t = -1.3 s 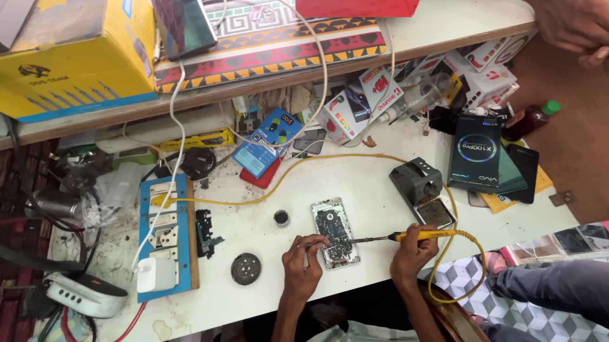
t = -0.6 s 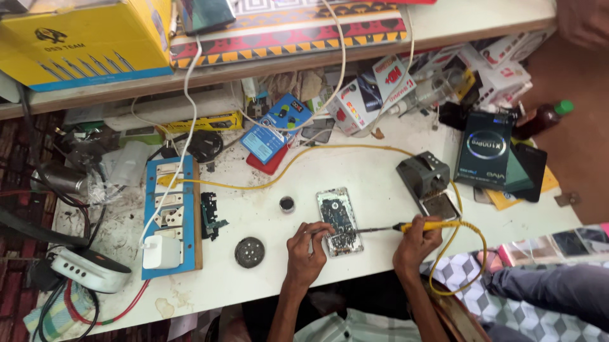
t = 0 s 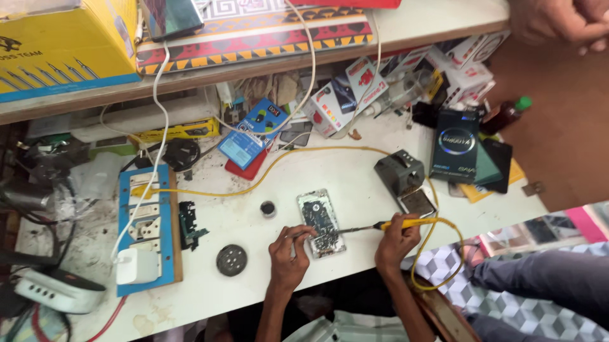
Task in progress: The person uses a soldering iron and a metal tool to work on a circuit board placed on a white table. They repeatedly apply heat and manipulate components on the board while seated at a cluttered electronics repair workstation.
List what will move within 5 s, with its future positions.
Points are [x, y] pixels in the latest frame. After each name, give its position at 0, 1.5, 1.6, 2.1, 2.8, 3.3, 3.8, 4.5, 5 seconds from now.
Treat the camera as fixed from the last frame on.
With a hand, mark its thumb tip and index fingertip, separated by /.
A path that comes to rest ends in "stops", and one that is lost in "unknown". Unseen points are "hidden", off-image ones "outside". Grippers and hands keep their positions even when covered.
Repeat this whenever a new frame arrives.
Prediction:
yellow soldering iron: [392, 224] [392, 225] [391, 225] [390, 224] [393, 225] [403, 223] [411, 223] [407, 225] [402, 222]
opened phone with circuit board: [321, 223] [321, 223] [321, 223] [321, 223] [321, 223] [321, 223] [321, 226] [318, 236] [320, 235]
metal tweezers: [298, 235] [294, 234] [294, 233] [294, 234] [294, 233] [286, 209] hidden hidden [271, 240]
left hand: [301, 232]/[308, 228] [298, 233]/[304, 226] [297, 232]/[303, 227] [298, 233]/[302, 232] [299, 232]/[304, 225] [293, 213]/[299, 208] [307, 217]/[303, 208] [321, 252]/[284, 234] [273, 240]/[279, 236]
right hand: [399, 212]/[397, 221] [399, 213]/[398, 222] [398, 213]/[397, 222] [397, 212]/[396, 220] [404, 214]/[400, 221] [413, 214]/[408, 223] [424, 213]/[418, 218] [417, 213]/[413, 220] [413, 210]/[409, 218]

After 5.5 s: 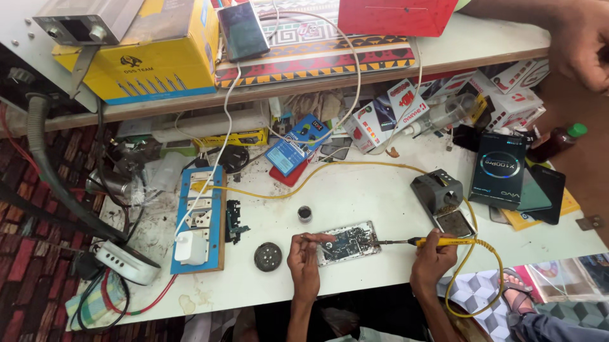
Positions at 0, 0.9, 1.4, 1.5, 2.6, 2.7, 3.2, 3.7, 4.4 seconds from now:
metal tweezers: [312, 240] [317, 236] [326, 239] [326, 240] stops
left hand: [313, 242]/[316, 242] [330, 237]/[332, 234] [335, 241]/[338, 237] [336, 242]/[338, 238] [335, 244]/[338, 242] stops

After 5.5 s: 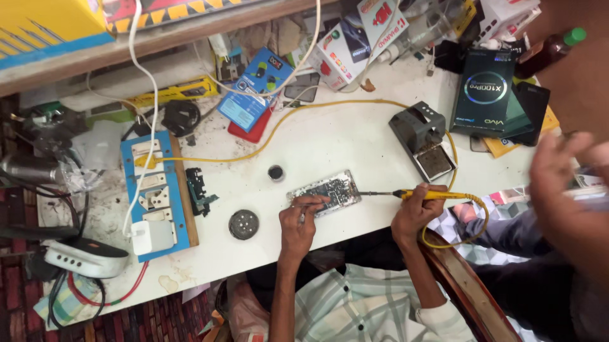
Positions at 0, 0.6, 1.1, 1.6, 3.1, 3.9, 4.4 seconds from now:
yellow soldering iron: [411, 194] [413, 197] [415, 183] [451, 148] [417, 173] [413, 172] [406, 168]
opened phone with circuit board: [324, 195] [326, 195] [324, 191] [331, 181] [324, 178] stops
metal tweezers: [306, 203] [306, 205] [305, 199] [300, 186] [301, 159] [306, 164] [313, 169]
left hand: [316, 203]/[321, 201] [315, 204]/[323, 204] [311, 199]/[317, 196] [312, 184]/[313, 178] [312, 163]/[303, 166] [302, 164]/[312, 159] [319, 170]/[324, 165]
right hand: [425, 184]/[421, 191] [428, 186]/[425, 193] [431, 174]/[424, 182] [473, 136]/[455, 146] [429, 159]/[423, 171] [426, 159]/[419, 169] [415, 154]/[412, 163]

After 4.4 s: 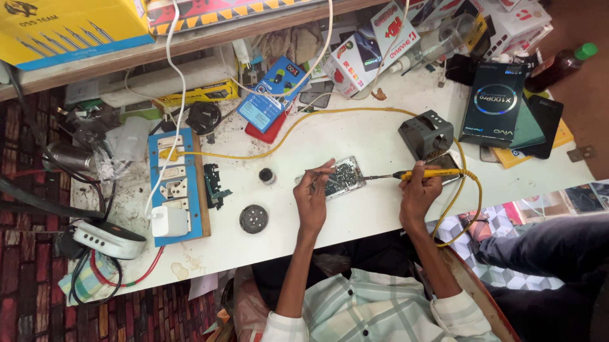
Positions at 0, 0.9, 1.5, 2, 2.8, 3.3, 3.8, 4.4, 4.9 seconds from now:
yellow soldering iron: [411, 175] [417, 173] [425, 177] [423, 176] [416, 181] [413, 177] [414, 175] [415, 176] [412, 180]
metal tweezers: [319, 172] [315, 173] [312, 174] [313, 174] [307, 180] [302, 173] [306, 177] [303, 179] [300, 174]
left hand: [324, 173]/[330, 169] [309, 176]/[317, 172] [314, 175]/[321, 176] [316, 174]/[323, 175] [309, 175]/[315, 176] [309, 174]/[315, 175] [310, 176]/[317, 176] [315, 178]/[320, 177] [308, 176]/[311, 175]
right hand: [420, 161]/[417, 170] [427, 163]/[420, 176] [436, 165]/[431, 172] [438, 168]/[433, 175] [429, 170]/[424, 175] [425, 167]/[420, 173] [425, 165]/[420, 171] [425, 166]/[420, 173] [421, 168]/[417, 175]

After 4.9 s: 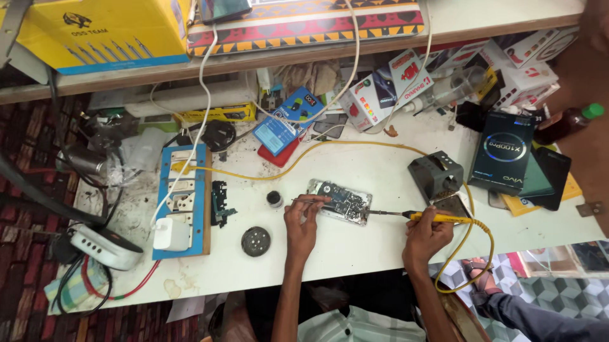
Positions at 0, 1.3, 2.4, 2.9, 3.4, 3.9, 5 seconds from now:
metal tweezers: [311, 200] [316, 184] [316, 201] [316, 207] stops
left hand: [319, 203]/[322, 203] [328, 182]/[332, 181] [324, 202]/[332, 201] [325, 207]/[331, 209] stops

